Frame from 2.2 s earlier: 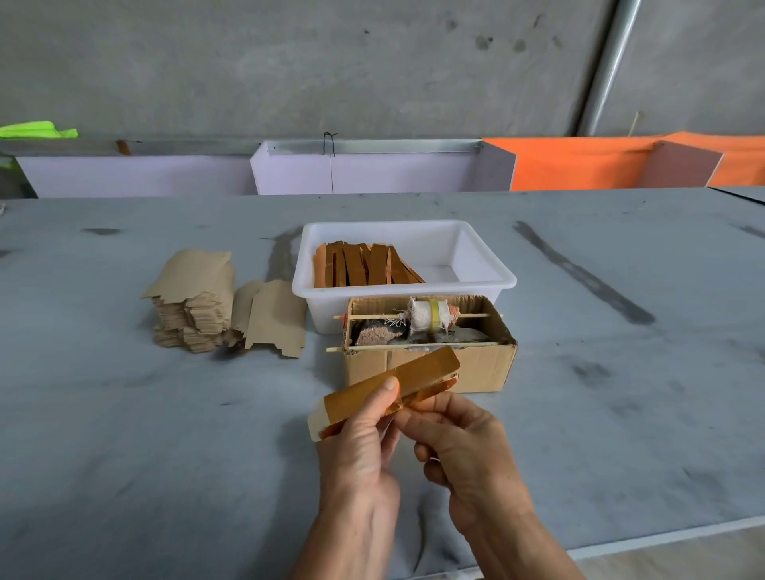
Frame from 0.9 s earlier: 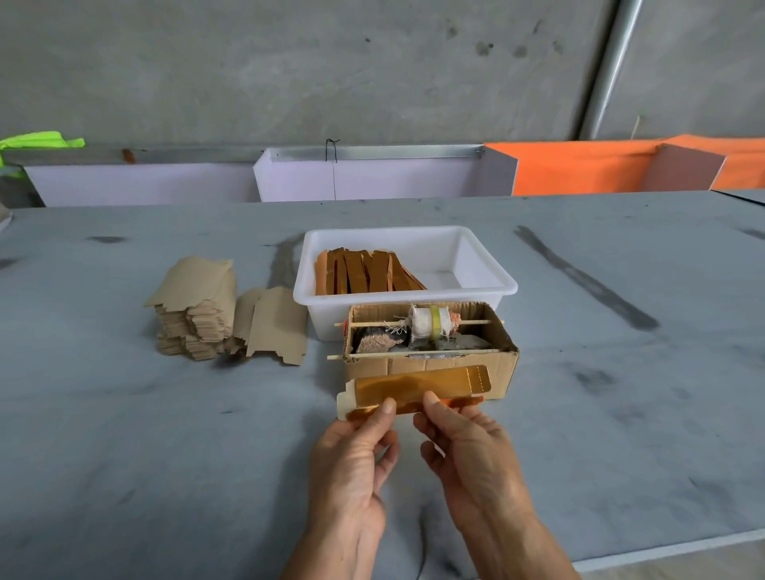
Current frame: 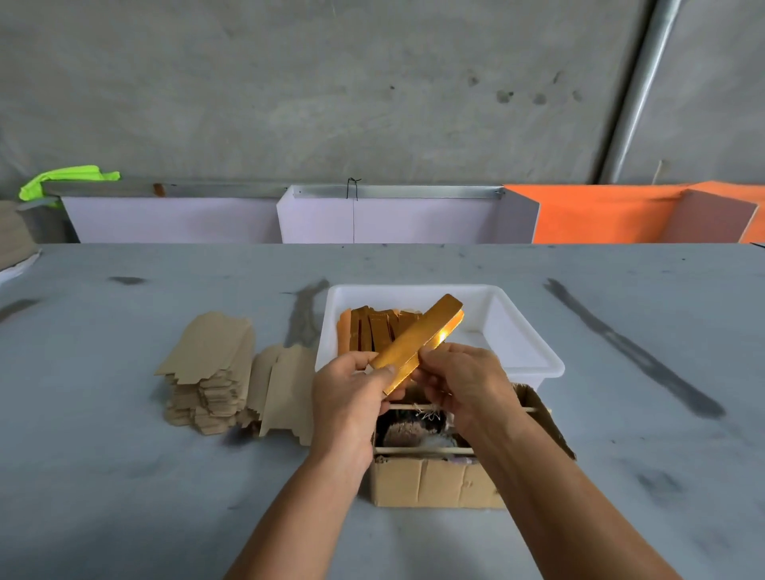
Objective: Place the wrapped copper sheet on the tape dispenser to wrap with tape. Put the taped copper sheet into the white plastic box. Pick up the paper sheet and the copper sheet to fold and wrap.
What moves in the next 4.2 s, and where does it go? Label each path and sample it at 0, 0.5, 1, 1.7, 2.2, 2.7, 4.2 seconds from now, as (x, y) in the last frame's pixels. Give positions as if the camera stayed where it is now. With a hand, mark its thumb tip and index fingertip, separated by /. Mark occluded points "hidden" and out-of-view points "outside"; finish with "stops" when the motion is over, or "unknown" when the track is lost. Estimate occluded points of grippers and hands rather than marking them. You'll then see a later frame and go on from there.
copper foil paper sheet: (416, 342) (402, 316) (361, 335) (386, 329) stops
copper foil paper sheet: (290, 391) (290, 391) (290, 391) (304, 378) (300, 377) (347, 409) (443, 556)
left hand: (388, 363)/(388, 358) (373, 332)/(384, 335) (323, 319)/(342, 314) (276, 353)/(293, 338) (275, 355)/(288, 340) (292, 373)/(291, 357) (422, 575)/outside
right hand: (420, 352)/(416, 361) (404, 313)/(407, 320) (372, 310)/(366, 320) (293, 425)/(285, 417) (291, 436)/(284, 434) (367, 390)/(373, 401) (500, 574)/(493, 569)

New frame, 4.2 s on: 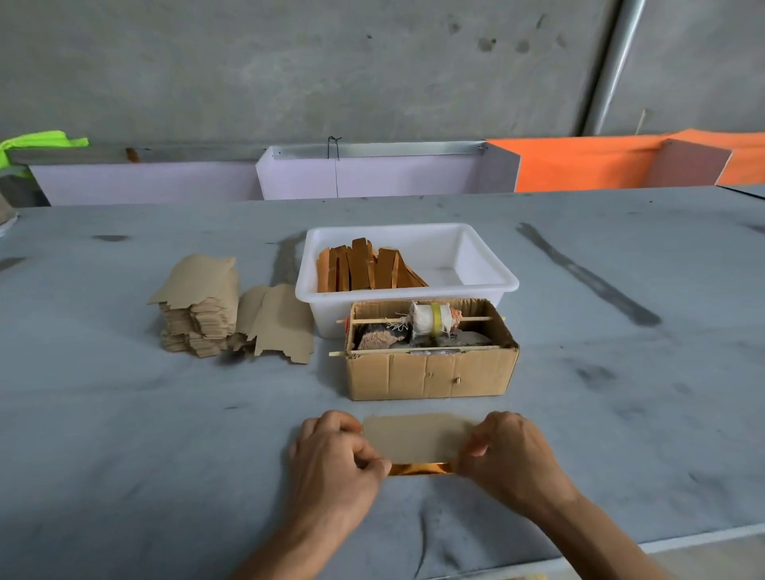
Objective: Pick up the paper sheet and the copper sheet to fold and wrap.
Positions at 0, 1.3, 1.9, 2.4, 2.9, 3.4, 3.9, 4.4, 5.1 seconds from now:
copper foil paper sheet: (414, 442) (412, 449) (415, 445) (414, 451) (413, 453) (414, 454) (417, 453) (412, 459) (418, 441)
left hand: (392, 447)/(384, 463) (395, 421)/(386, 399) (384, 405)/(388, 407) (385, 414)/(391, 415) (380, 421)/(377, 444) (360, 464)/(364, 476) (379, 463)/(375, 465) (369, 425)/(397, 407) (370, 453)/(378, 463)
right hand: (456, 443)/(452, 443) (441, 417)/(441, 386) (444, 409)/(437, 405) (451, 410)/(438, 415) (446, 432)/(450, 440) (477, 463)/(457, 459) (472, 446)/(446, 446) (458, 453)/(412, 437) (467, 466)/(459, 449)

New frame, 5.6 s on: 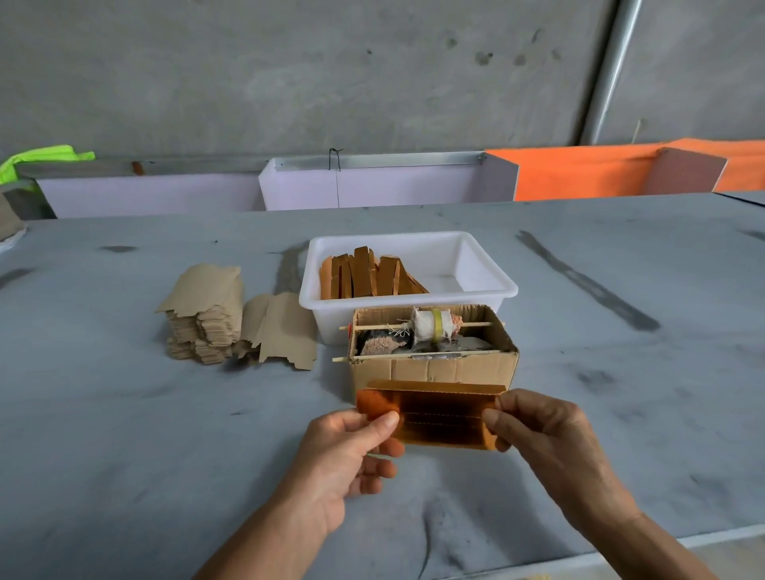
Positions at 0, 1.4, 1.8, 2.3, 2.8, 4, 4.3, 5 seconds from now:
copper foil paper sheet: (433, 415) (422, 384) (422, 374) (421, 382) (438, 390) (449, 393) stops
left hand: (400, 416)/(396, 422) (393, 398)/(394, 395) (408, 387)/(389, 370) (427, 397)/(414, 386) (359, 370)/(392, 389) (429, 413)/(416, 405) (433, 422)/(426, 409) (417, 426)/(416, 385)
right hand: (483, 413)/(486, 435) (459, 402)/(466, 406) (454, 388)/(480, 359) (432, 399)/(443, 403) (489, 390)/(472, 398) (446, 429)/(437, 419) (439, 430)/(430, 422) (466, 397)/(478, 410)

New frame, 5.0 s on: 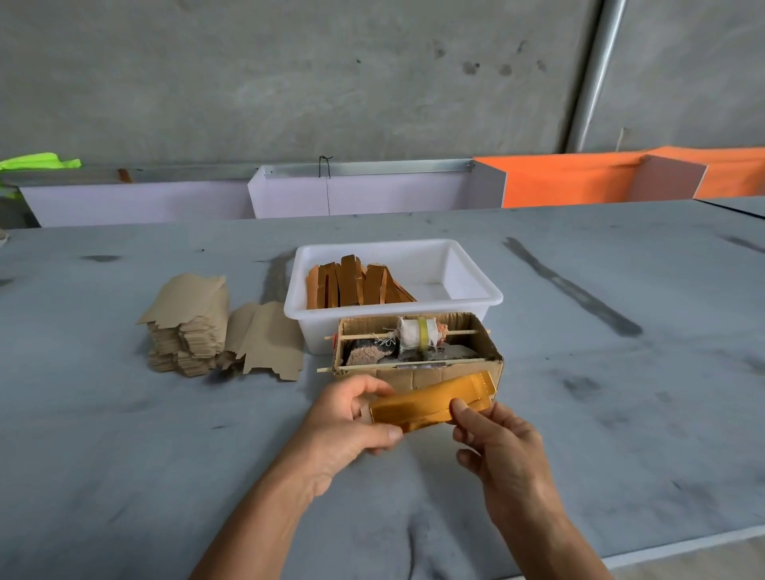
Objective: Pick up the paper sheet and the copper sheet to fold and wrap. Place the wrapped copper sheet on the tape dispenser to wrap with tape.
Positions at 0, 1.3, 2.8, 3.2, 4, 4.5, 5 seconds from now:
copper foil paper sheet: (428, 403) (345, 364) (366, 345) (369, 346) (381, 354) (388, 356) (380, 355)
left hand: (398, 434)/(397, 392) (345, 378)/(339, 376) (373, 357)/(364, 348) (373, 358)/(363, 347) (384, 366)/(372, 351) (394, 367)/(389, 353) (381, 366)/(377, 354)
right hand: (446, 404)/(458, 416) (434, 348)/(444, 337) (438, 367)/(432, 380) (440, 370)/(433, 382) (410, 365)/(408, 387) (396, 365)/(388, 380) (390, 381)/(381, 376)

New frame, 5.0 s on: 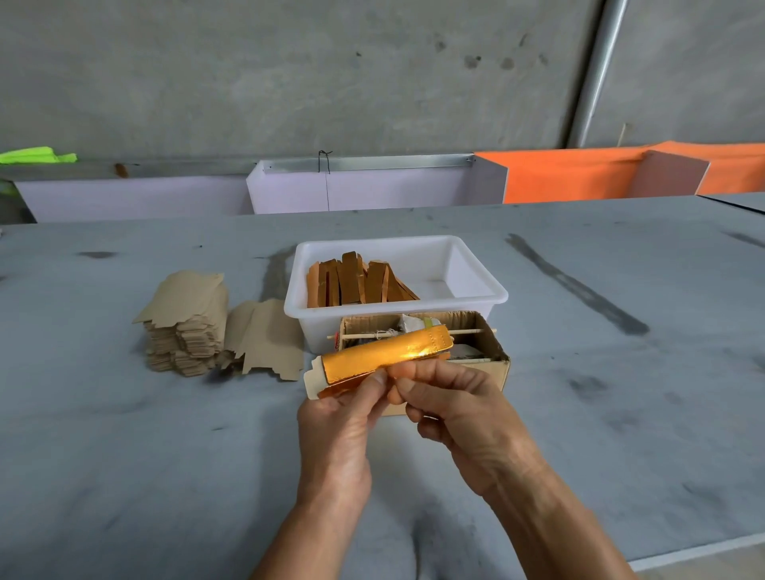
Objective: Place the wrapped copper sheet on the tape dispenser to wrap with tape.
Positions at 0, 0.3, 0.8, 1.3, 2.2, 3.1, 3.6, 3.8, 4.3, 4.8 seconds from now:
copper foil paper sheet: (384, 359) (381, 361) (385, 367) (384, 370) (378, 393) (380, 367) (389, 383) (395, 386) (416, 383) (418, 341)
left hand: (385, 370)/(380, 357) (385, 371)/(375, 354) (385, 378)/(381, 364) (383, 380)/(382, 369) (390, 384)/(377, 385) (381, 365)/(369, 374) (383, 373)/(362, 381) (393, 380)/(371, 381) (410, 393)/(394, 391) (391, 354)/(388, 349)
right hand: (395, 387)/(385, 382) (394, 387)/(397, 347) (396, 390)/(405, 371) (394, 398)/(388, 379) (387, 410)/(374, 380) (387, 399)/(379, 401) (387, 398)/(391, 419) (394, 403)/(397, 420) (417, 388)/(420, 406) (421, 346)/(422, 352)

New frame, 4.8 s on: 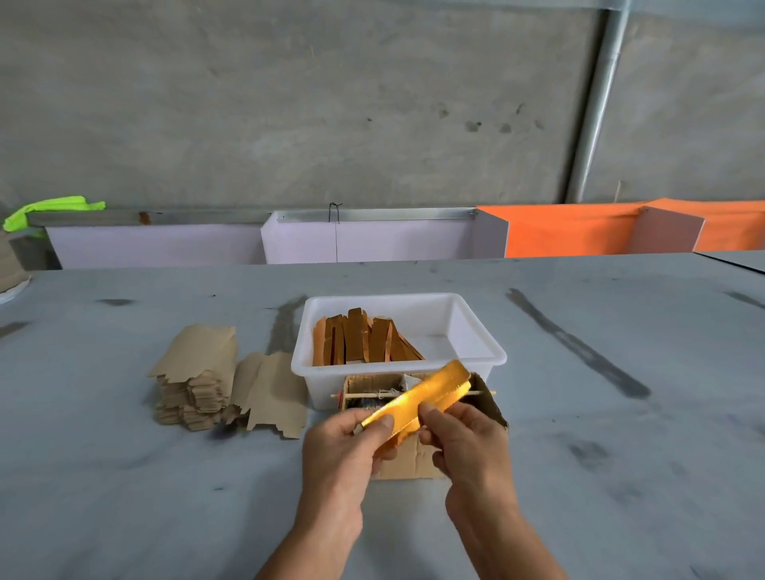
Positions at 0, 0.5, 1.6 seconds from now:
copper foil paper sheet: (415, 402) (384, 319) (353, 333)
left hand: (389, 414)/(386, 409) (366, 341)/(370, 332) (335, 347)/(346, 349)
right hand: (418, 407)/(419, 413) (383, 331)/(392, 333) (365, 344)/(365, 338)

